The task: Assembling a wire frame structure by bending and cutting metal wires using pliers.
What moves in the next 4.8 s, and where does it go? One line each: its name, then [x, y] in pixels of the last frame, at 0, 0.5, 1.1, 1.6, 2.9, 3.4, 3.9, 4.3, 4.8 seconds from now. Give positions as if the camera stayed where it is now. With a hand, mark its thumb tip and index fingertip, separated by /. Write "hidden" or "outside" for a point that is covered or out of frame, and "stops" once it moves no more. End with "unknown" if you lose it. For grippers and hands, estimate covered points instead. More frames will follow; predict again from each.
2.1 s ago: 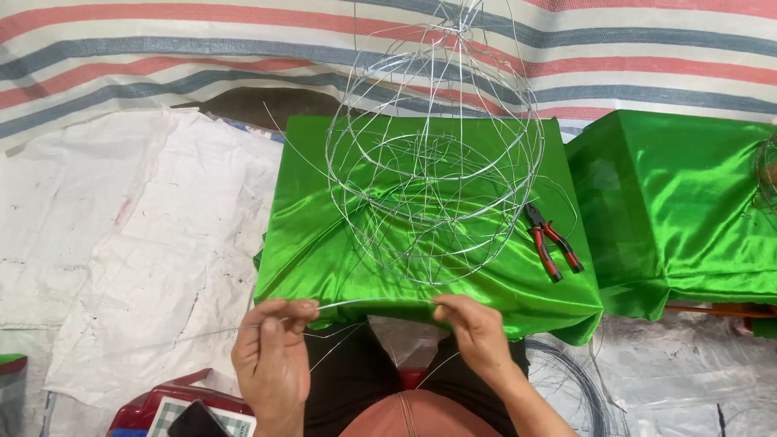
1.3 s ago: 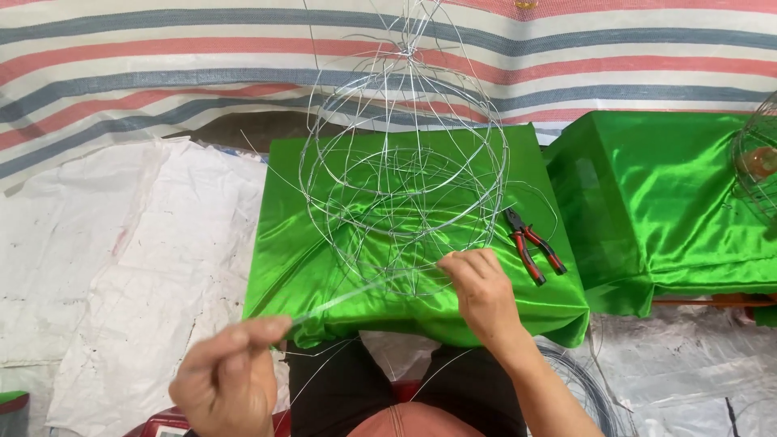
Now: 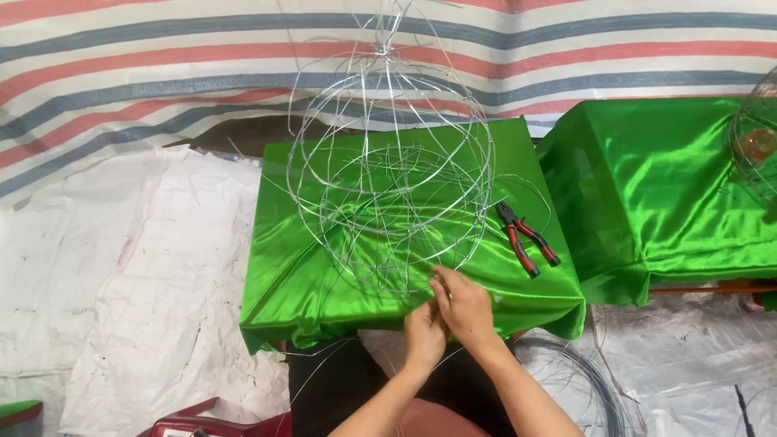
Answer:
long silver wire strand: [433, 285] [440, 300] [447, 305] [450, 316] [431, 265] [427, 266] [427, 267] [424, 272] [424, 292]
left hand: [446, 299]/[447, 324] [435, 292]/[416, 255] [438, 291]/[431, 279] [421, 264]/[434, 260] [432, 275]/[422, 243] [425, 272]/[426, 246] [421, 272]/[421, 244] [421, 269]/[423, 259] [414, 255]/[416, 259]
right hand: [431, 283]/[434, 267] [454, 318]/[448, 310] [470, 334]/[465, 333] [471, 325]/[467, 317] [429, 268]/[423, 253] [424, 265]/[418, 254] [424, 271]/[419, 256] [424, 286]/[419, 271] [428, 301]/[418, 299]

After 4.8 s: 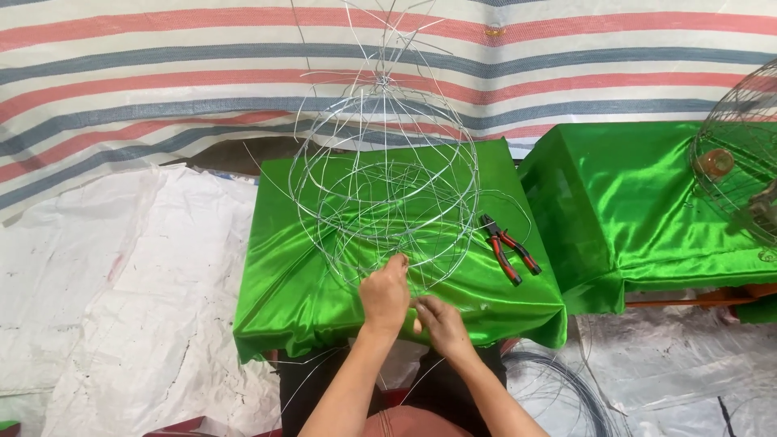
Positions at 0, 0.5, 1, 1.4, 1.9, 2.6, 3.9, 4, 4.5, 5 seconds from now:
long silver wire strand: [414, 297] [430, 327] [447, 271] [441, 265] [432, 242] [437, 217] [457, 236] [457, 230] [449, 317] [418, 307]
left hand: [404, 261]/[406, 265] [398, 263]/[404, 269] [398, 266]/[399, 268] [398, 262]/[400, 258] [395, 266]/[400, 264] [411, 262]/[403, 268] [413, 268]/[412, 260] [410, 272]/[412, 254] [406, 257]/[422, 253] [422, 262]/[433, 260]
right hand: [418, 306]/[409, 305] [430, 340]/[427, 348] [445, 270]/[423, 290] [423, 288]/[434, 284] [422, 246]/[422, 258] [406, 229]/[411, 251] [414, 249]/[425, 238] [415, 250]/[426, 238] [438, 277]/[451, 283] [431, 301]/[439, 297]

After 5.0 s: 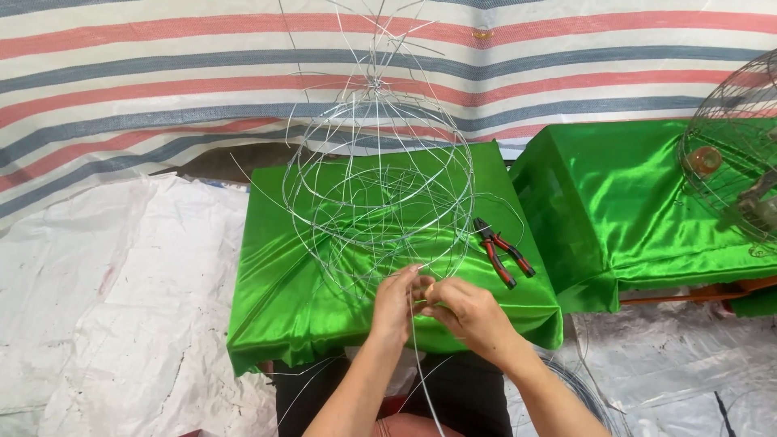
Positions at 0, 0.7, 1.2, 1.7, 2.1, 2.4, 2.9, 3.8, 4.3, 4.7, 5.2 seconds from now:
red and black pliers: [498, 249] [498, 249] [498, 249] [498, 249] [498, 249] [498, 249] [495, 244] [478, 307] [418, 341] stops
long silver wire strand: [413, 316] [411, 249] [407, 255] [414, 267] [410, 266] [403, 253] [400, 251] [398, 249] [398, 255] stops
left hand: [416, 269]/[427, 267] [409, 274]/[418, 271] [409, 278]/[415, 269] [410, 283]/[417, 272] [413, 287]/[418, 276] [411, 286]/[417, 275] [406, 288]/[412, 272] [405, 293]/[410, 277] [401, 306]/[410, 290] stops
right hand: [426, 309]/[433, 305] [401, 243]/[410, 255] [397, 249]/[403, 247] [418, 272]/[416, 259] [410, 260]/[407, 260] [408, 268]/[405, 260] [490, 272]/[501, 265] [473, 353]/[468, 333] [442, 390]/[408, 349] [443, 381]/[405, 335] [443, 387]/[405, 340]

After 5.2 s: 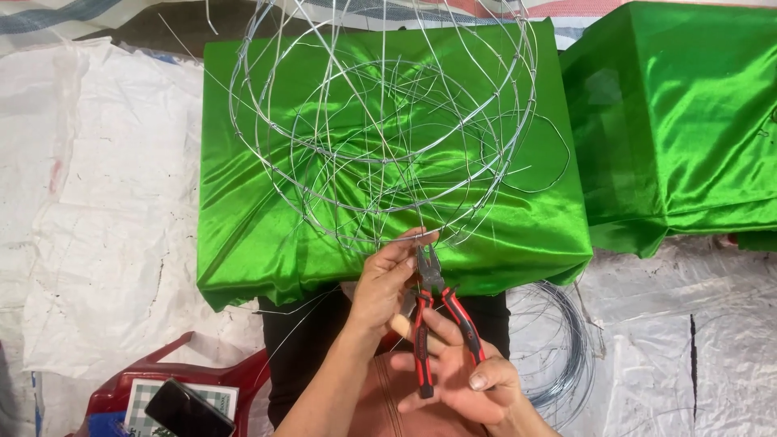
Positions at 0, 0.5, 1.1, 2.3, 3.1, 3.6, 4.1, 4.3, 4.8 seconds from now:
red and black pliers: [437, 312] [427, 316] [424, 310] stops
left hand: [418, 260]/[428, 237] [424, 264]/[428, 232] [423, 261]/[427, 232] [416, 255]/[426, 239] [402, 243]/[425, 237] [402, 245]/[419, 241] stops
right hand: [471, 383]/[422, 310] [464, 390]/[412, 314] [456, 385]/[417, 313] [447, 393]/[423, 295] [459, 398]/[422, 306] [462, 398]/[431, 302] [459, 369]/[433, 305] stops

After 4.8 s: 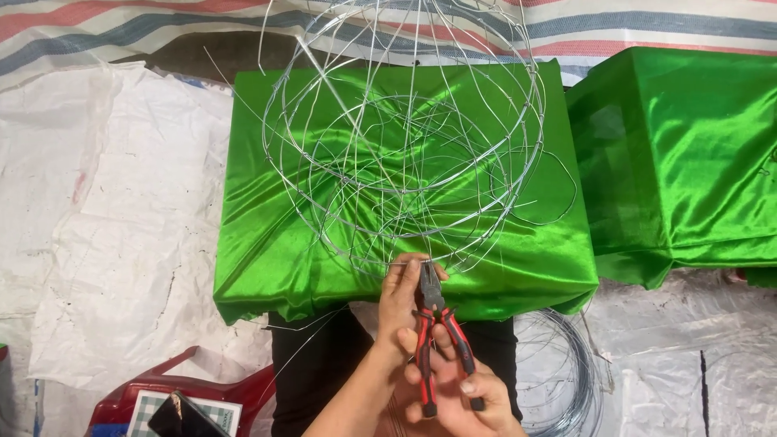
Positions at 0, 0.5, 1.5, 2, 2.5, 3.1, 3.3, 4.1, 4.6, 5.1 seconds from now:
red and black pliers: [437, 325] [436, 328] [435, 325] [434, 326] [433, 327] [479, 294] [476, 280] [464, 273] [467, 272] [496, 271]
long silver wire strand: [424, 218] [423, 221] [421, 221] [426, 222] [424, 222] [408, 230] [411, 230] stops
left hand: [416, 262]/[425, 262] [409, 261]/[427, 262] [417, 266]/[429, 262] [416, 266]/[427, 263] [415, 265]/[430, 265] [414, 271]/[427, 277] [416, 273]/[427, 268] [421, 275]/[429, 269] [414, 273]/[412, 245] [416, 270]/[413, 243]
right hand: [462, 389]/[435, 331] [465, 396]/[429, 323] [464, 376]/[432, 326] [460, 372]/[433, 330] [450, 379]/[434, 341] [527, 318]/[493, 298] [531, 303]/[480, 266] [514, 285]/[489, 248] [523, 274]/[513, 261] [553, 291]/[529, 261]

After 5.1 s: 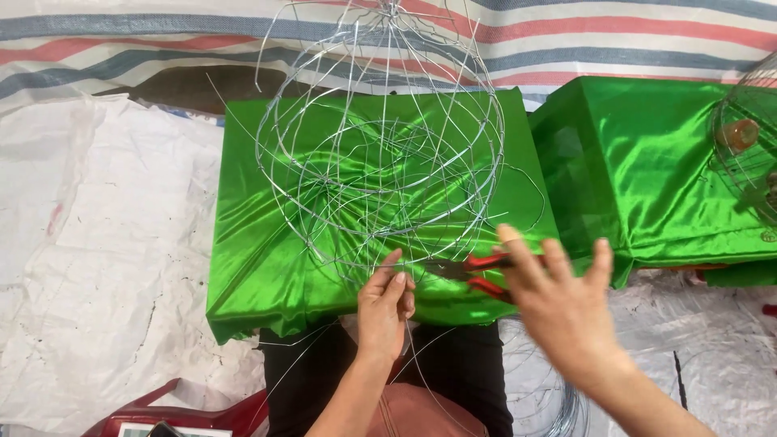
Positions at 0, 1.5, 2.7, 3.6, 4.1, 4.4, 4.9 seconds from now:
red and black pliers: [476, 271] [534, 243] hidden hidden hidden hidden hidden
round wire cage frame: [380, 140] [382, 149] [382, 151] [386, 155] [382, 152] [384, 150] [377, 135]
long silver wire strand: [401, 240] [414, 216] [402, 216] [404, 222] [404, 220] [404, 219] [401, 210]
left hand: [403, 276]/[399, 252] [415, 262]/[419, 251] [418, 260]/[422, 255] [418, 261]/[426, 258] [417, 256]/[422, 250] [419, 257]/[425, 253] [417, 247]/[425, 245]
right hand: [527, 284]/[504, 259] [423, 156]/[422, 124] [441, 158]/[428, 124] [441, 155]/[427, 122] [436, 160]/[430, 125] [437, 149]/[429, 116] [419, 111]/[412, 84]

